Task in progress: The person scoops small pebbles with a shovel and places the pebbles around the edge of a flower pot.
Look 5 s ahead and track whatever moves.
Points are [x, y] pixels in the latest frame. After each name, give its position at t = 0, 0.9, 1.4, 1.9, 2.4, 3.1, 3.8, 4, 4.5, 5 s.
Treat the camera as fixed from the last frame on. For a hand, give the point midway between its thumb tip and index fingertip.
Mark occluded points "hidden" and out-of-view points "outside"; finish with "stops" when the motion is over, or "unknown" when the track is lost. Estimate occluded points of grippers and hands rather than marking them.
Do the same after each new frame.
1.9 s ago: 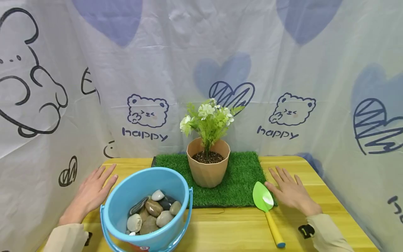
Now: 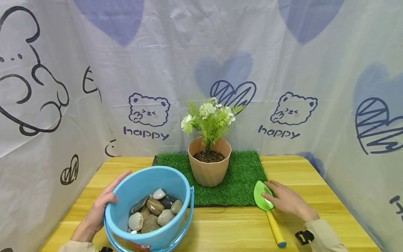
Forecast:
blue plastic bucket: [149, 207] [157, 208] [165, 207] [175, 207] [186, 206] [201, 207] [208, 206] stops
green shovel with yellow handle: [268, 211] [268, 211] [268, 211] [268, 211] [268, 211] [268, 211] [270, 213] [270, 211] [269, 202] [262, 187]
small light gray pebble: [159, 194] [165, 194] [172, 193] [180, 193] [189, 192] [203, 193] [209, 192] stops
dark oblong pebble: [139, 204] [146, 204] [153, 203] [161, 203] [172, 201] [186, 200] [192, 199] stops
left hand: [128, 181] [135, 180] [143, 178] [151, 177] [162, 176] [177, 174] [183, 173] stops
right hand: [258, 184] [258, 197] [259, 200] [259, 200] [259, 200] [260, 202] [259, 202] [260, 199] [261, 199] [257, 183]

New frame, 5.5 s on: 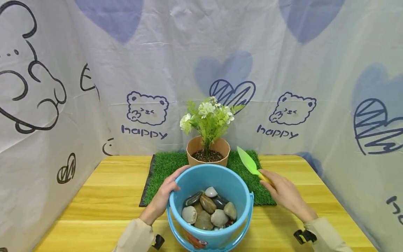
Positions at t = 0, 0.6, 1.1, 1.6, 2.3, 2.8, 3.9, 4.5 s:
green shovel with yellow handle: [260, 175] [252, 172] [249, 175] [243, 177] [239, 187] [239, 194] [234, 190] [229, 187]
right hand: [256, 173] [249, 174] [248, 175] [243, 177] [241, 188] [242, 185] [235, 184] [230, 186]

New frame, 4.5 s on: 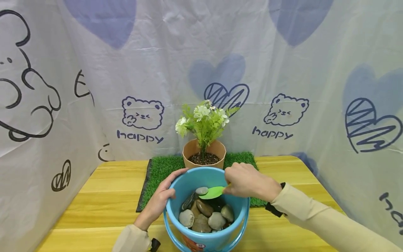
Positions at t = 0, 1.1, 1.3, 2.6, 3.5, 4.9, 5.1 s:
green shovel with yellow handle: [225, 189] [222, 190] [222, 188] [223, 182] [224, 181] [227, 181] [228, 181]
small light gray pebble: [201, 190] [198, 188] [197, 186] [194, 181] [196, 178] stops
right hand: [226, 187] [227, 189] [227, 190] [226, 181] [227, 180] [231, 180] [232, 179]

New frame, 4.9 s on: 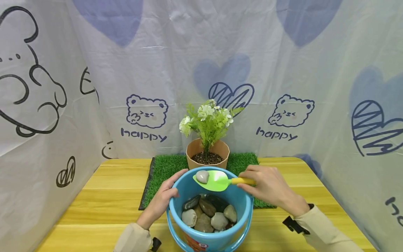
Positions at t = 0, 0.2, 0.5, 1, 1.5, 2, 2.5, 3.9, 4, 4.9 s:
green shovel with yellow handle: [231, 181] [231, 181] [232, 177] [232, 169] [229, 161] [226, 158] [222, 158] [217, 159] [217, 158] [213, 160]
small light gray pebble: [202, 176] [202, 177] [203, 171] [206, 163] [205, 155] [204, 153] [201, 155] [197, 156] stops
right hand: [235, 180] [235, 180] [235, 177] [236, 169] [232, 162] [228, 159] [222, 159] [219, 158] [220, 158] [216, 159]

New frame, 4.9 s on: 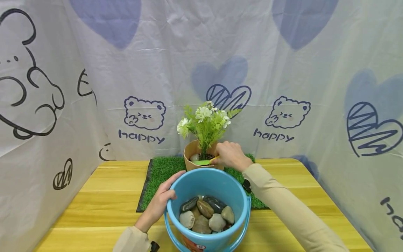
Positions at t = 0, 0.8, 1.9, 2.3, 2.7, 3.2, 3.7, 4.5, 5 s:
green shovel with yellow handle: [211, 161] [213, 161] [215, 158] [216, 161] [220, 164] [221, 176] [219, 185] [222, 194] [223, 198]
right hand: [214, 161] [216, 160] [217, 160] [218, 163] [222, 166] [223, 178] [222, 184] [225, 192] [226, 195]

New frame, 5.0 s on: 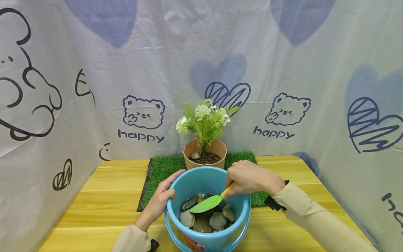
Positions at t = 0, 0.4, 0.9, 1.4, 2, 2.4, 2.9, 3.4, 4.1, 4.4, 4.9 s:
green shovel with yellow handle: [222, 196] [218, 196] [214, 192] [213, 191] [215, 186] [215, 184] [216, 182] [220, 180] [224, 165] [227, 159] [225, 155]
dark oblong pebble: [190, 202] [190, 202] [190, 199] [189, 198] [187, 192] [187, 187] [188, 185] [192, 183] [197, 163] [202, 157] [202, 154]
right hand: [226, 194] [224, 190] [219, 188] [220, 189] [217, 183] [217, 181] [218, 179] [222, 178] [226, 165] [228, 159] [226, 154]

